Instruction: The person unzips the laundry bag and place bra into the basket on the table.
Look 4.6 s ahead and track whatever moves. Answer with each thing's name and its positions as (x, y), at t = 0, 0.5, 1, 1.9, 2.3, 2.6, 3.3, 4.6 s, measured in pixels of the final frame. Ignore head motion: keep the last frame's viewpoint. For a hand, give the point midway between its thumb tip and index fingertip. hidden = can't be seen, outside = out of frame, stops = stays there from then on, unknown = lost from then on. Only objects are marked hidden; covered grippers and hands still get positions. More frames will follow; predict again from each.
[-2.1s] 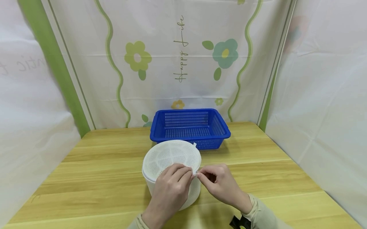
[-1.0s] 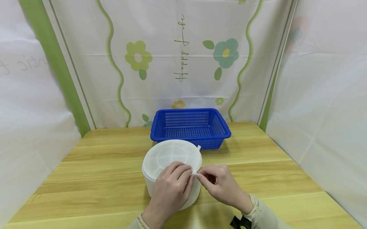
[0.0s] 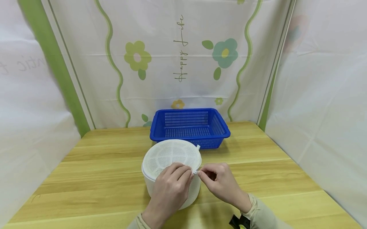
left hand: (192, 174) (192, 174) (192, 175) (191, 172) (190, 172) (189, 172) (185, 168) (186, 169)
right hand: (199, 178) (201, 175) (200, 177) (198, 176) (199, 174) (199, 172) (198, 172) (196, 170)

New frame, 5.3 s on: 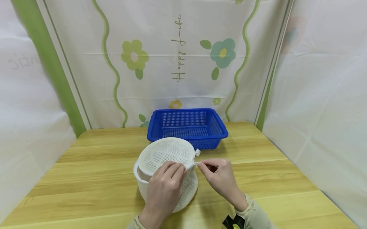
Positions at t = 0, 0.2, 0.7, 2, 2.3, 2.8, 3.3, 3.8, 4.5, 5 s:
right hand: (197, 167) (198, 167) (199, 166) (181, 162) (172, 161) (161, 167) (154, 172) (154, 171) (162, 152) (172, 139)

